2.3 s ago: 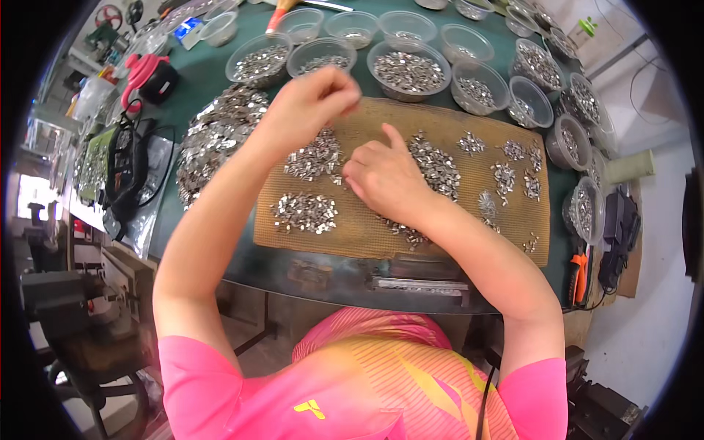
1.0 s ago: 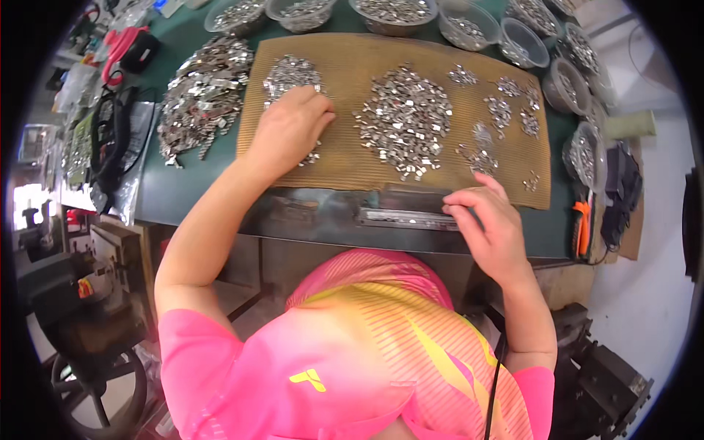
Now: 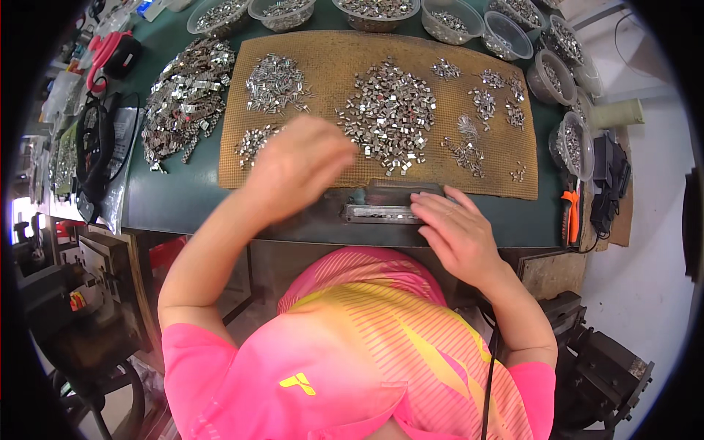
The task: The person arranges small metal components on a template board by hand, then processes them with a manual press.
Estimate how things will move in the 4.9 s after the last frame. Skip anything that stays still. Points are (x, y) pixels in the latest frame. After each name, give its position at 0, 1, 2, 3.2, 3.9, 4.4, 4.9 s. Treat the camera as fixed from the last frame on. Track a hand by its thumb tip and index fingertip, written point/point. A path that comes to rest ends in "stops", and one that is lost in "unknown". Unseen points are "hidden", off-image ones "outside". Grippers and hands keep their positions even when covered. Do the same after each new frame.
long hinged metal template jig: (394, 213) (408, 215) (534, 332) (543, 331) (557, 328) stops
black press handwheel with taped rim: hidden outside outside (557, 434) (557, 434) (556, 432) (564, 432)
left hand: (345, 163)/(349, 147) (379, 219)/(386, 197) (549, 320)/(561, 315) (522, 337)/(534, 329) (546, 329)/(556, 323) (539, 336)/(562, 321) (541, 337)/(563, 322)
right hand: (424, 228)/(419, 207) (457, 244)/(469, 205) (500, 350)/(545, 350) outside outside outside outside

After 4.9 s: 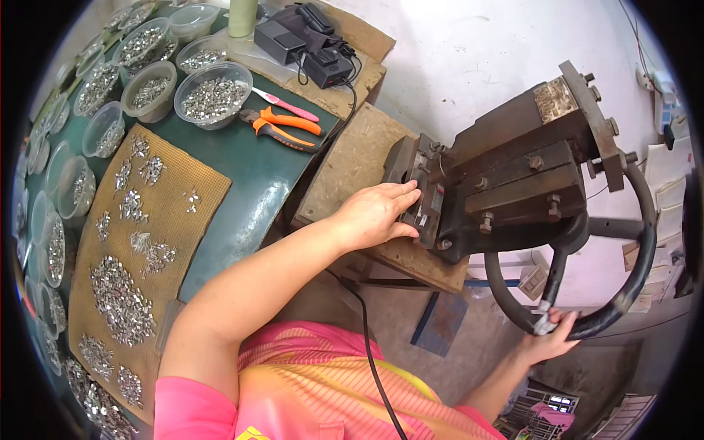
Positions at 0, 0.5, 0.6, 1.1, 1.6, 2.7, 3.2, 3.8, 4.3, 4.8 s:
long hinged metal template jig: (420, 198) (423, 195) (421, 197) (424, 198) (410, 201) (168, 361) (188, 328) (163, 359) (172, 355) (167, 363)
left hand: (410, 236)/(413, 193) (416, 231)/(416, 189) (411, 236)/(412, 193) (418, 232)/(419, 189) (405, 216)/(392, 200) (193, 357)/(180, 353) (209, 332)/(180, 329) (193, 419)/(171, 413) (180, 375)/(159, 371) (147, 385)/(133, 384)
right hand: (569, 311)/(580, 307) (577, 312)/(585, 307) (571, 311)/(579, 308) (563, 312)/(573, 311) (603, 304)/(631, 318) (158, 292)/(159, 299) (196, 310)/(185, 304) (202, 313)/(173, 306) (203, 317)/(174, 308) (204, 310)/(182, 302)

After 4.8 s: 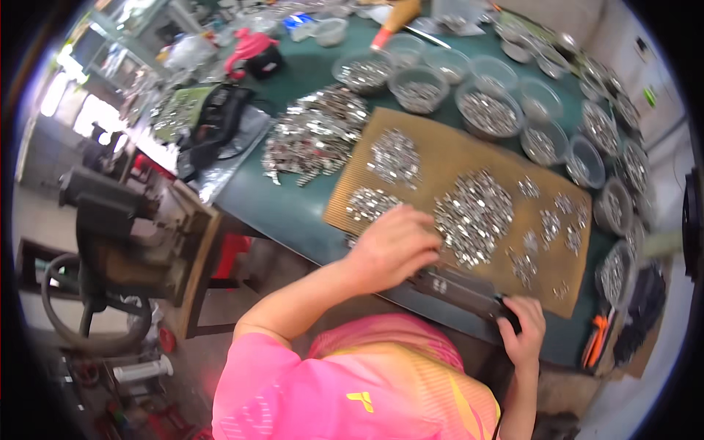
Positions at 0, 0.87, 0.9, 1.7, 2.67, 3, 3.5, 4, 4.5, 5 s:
long hinged metal template jig: (456, 290) (471, 286) (471, 286) (472, 283) (490, 294) stops
left hand: (426, 259)/(431, 244) (436, 254)/(448, 244) (437, 259)/(451, 249) (446, 280)/(459, 268) (474, 307)/(494, 292) (508, 296)/(525, 287) (544, 278)/(546, 278) (549, 283)/(551, 278) (544, 279)/(547, 274) (469, 296)/(475, 289)
right hand: (498, 320)/(506, 301) (561, 258)/(562, 249) (558, 256)/(558, 248) (520, 287)/(525, 284) (560, 305)/(563, 299) (552, 302)/(555, 297) (552, 291)/(555, 293) (554, 302)/(557, 301) (549, 299)/(553, 298) (495, 309)/(503, 302)

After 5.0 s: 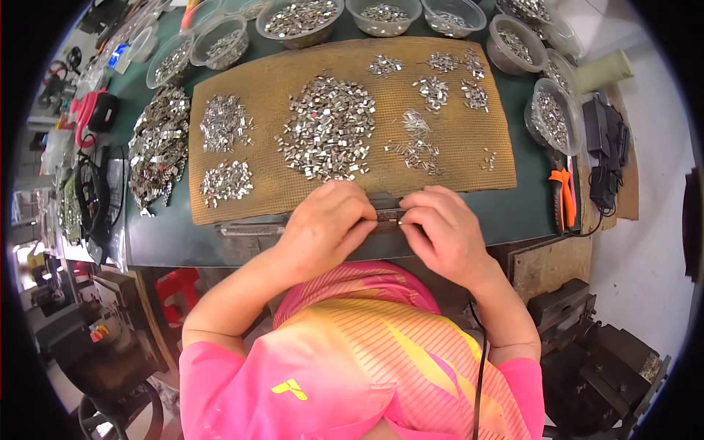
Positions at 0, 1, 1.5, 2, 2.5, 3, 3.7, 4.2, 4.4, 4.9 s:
left hand: (369, 224)/(368, 215) (387, 227)/(388, 210) (340, 203)/(335, 188) (237, 177)/(234, 170) (266, 179)/(259, 176) (295, 179)/(290, 171) (262, 179)/(257, 176) (228, 184)/(230, 175) (234, 183)/(234, 174) (268, 179)/(261, 175)
right hand: (409, 224)/(411, 215) (493, 181)/(494, 174) (483, 168)/(489, 166) (494, 172)/(496, 168) (493, 165)/(496, 162) (460, 180)/(460, 177) (390, 220)/(389, 213) (377, 221)/(379, 210) (381, 220)/(383, 209) (422, 197)/(423, 189)

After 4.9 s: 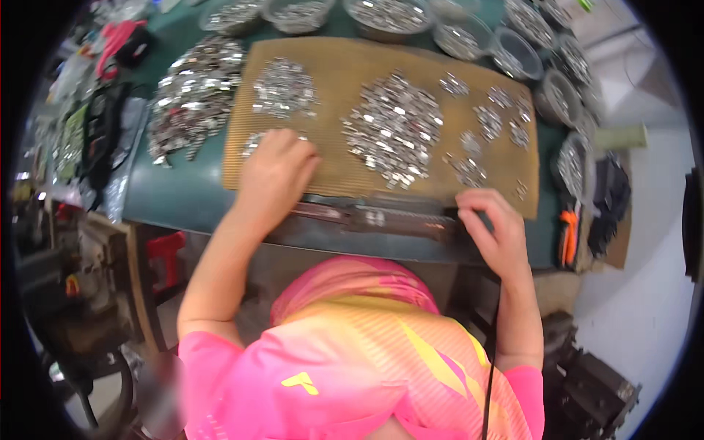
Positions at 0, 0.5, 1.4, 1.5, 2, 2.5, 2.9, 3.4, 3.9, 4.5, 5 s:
left hand: (319, 160)/(314, 155) (300, 158)/(296, 150) (300, 162)/(297, 158) (290, 165)/(287, 161) (296, 180)/(290, 176) (300, 180)/(294, 178) (285, 175)/(282, 171) (368, 215)/(365, 206) (405, 231)/(409, 222) (294, 176)/(297, 162) (287, 186)/(292, 173)
right hand: (464, 214)/(467, 207) (472, 202)/(473, 194) (443, 225)/(447, 215) (444, 223)/(447, 213) (323, 166)/(320, 161) (320, 160)/(325, 156) (366, 169)/(369, 163) (425, 228)/(426, 221) (429, 227)/(427, 218) (416, 217)/(420, 210) (336, 159)/(305, 141)

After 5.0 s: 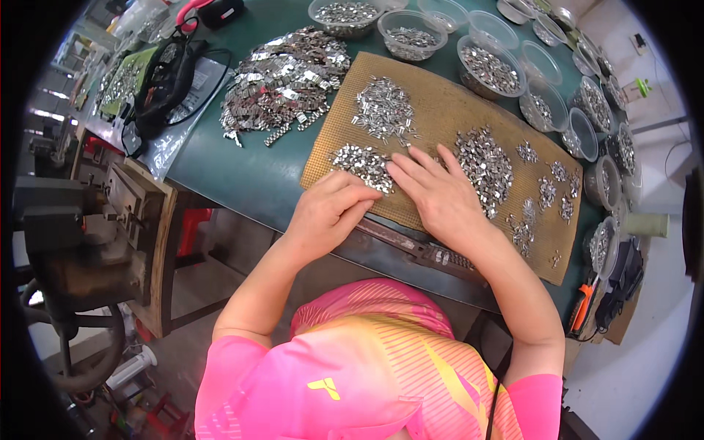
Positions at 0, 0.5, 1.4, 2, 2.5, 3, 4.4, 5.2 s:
left hand: (367, 202)/(376, 192) (368, 194)/(376, 184) (396, 177)/(394, 173) (399, 182)/(400, 176) (392, 190)/(393, 184) (378, 191)/(382, 186) (373, 193)/(378, 187) (384, 204)/(383, 198)
right hand: (417, 191)/(394, 165) (422, 196)/(416, 184) (411, 185)/(412, 181) (480, 250)/(484, 246) (469, 271)/(471, 267) (435, 228)/(436, 220) (468, 271)/(472, 266) (405, 183)/(408, 179)

